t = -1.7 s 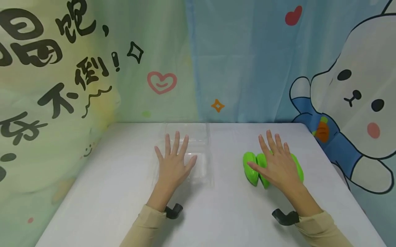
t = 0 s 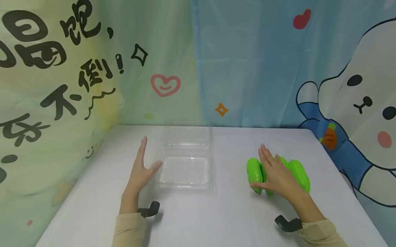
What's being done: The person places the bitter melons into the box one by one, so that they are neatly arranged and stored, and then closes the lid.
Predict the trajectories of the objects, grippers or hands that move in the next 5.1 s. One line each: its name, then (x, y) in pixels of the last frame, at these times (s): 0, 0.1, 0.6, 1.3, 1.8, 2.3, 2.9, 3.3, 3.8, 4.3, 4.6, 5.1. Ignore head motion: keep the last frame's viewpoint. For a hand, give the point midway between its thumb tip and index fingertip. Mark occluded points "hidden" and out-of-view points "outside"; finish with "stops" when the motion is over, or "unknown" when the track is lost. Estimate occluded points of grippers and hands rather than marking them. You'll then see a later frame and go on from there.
green bitter melon: (254, 176) (254, 176) (254, 176) (254, 176) (254, 176) (254, 176) (252, 173) (253, 173) (252, 172) (253, 172) (252, 171) (249, 168)
left hand: (161, 149) (159, 151) (161, 161) (162, 166) stops
right hand: (258, 166) (258, 167) (259, 172) (259, 173) (258, 174) (256, 173) (253, 172) (253, 171) (253, 170) (253, 170) (253, 169) (250, 165)

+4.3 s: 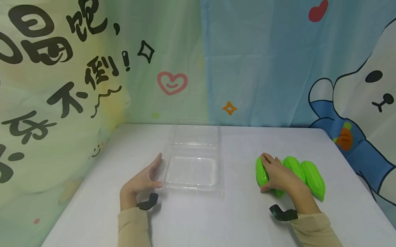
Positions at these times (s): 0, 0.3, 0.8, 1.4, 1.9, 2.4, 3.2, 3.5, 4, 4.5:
green bitter melon: (262, 173) (262, 172) (258, 169) (253, 166) (247, 165) (231, 164) (209, 159) (200, 155) (187, 155) (180, 156)
right hand: (263, 171) (263, 170) (260, 166) (256, 164) (250, 163) (234, 163) (213, 157) (205, 154) (192, 153) (185, 154)

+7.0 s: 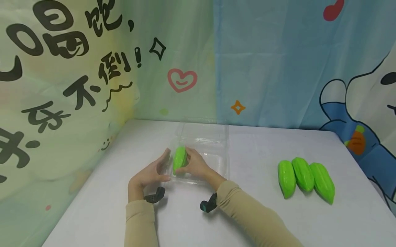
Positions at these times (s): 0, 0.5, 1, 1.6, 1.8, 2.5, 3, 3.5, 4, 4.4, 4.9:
right hand: (185, 158) (185, 159) (184, 159) (184, 159) (184, 160) (184, 160) (185, 159) (184, 159) (186, 158) (187, 155) (199, 150)

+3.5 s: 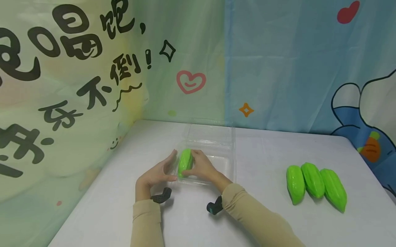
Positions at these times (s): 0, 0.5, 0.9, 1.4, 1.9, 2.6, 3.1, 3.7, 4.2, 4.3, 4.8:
right hand: (191, 160) (193, 159) (194, 156) (206, 152) (229, 159) (277, 170) (294, 175) (299, 181) (300, 185) stops

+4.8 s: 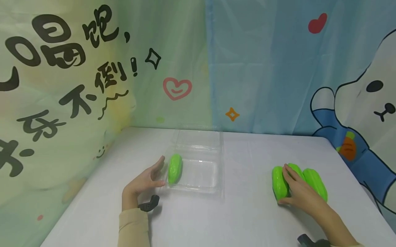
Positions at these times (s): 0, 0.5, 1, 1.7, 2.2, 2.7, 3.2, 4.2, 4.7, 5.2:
green bitter melon: (280, 184) (280, 184) (280, 184) (277, 183) (277, 182) (273, 180) stops
right hand: (282, 184) (282, 184) (281, 183) (279, 182) (278, 180) (273, 178) stops

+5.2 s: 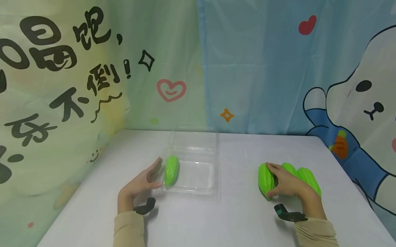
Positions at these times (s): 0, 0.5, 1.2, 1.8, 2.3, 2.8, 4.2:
green bitter melon: (267, 181) (266, 180) (265, 178) (262, 176) (259, 173) (257, 170) (240, 164)

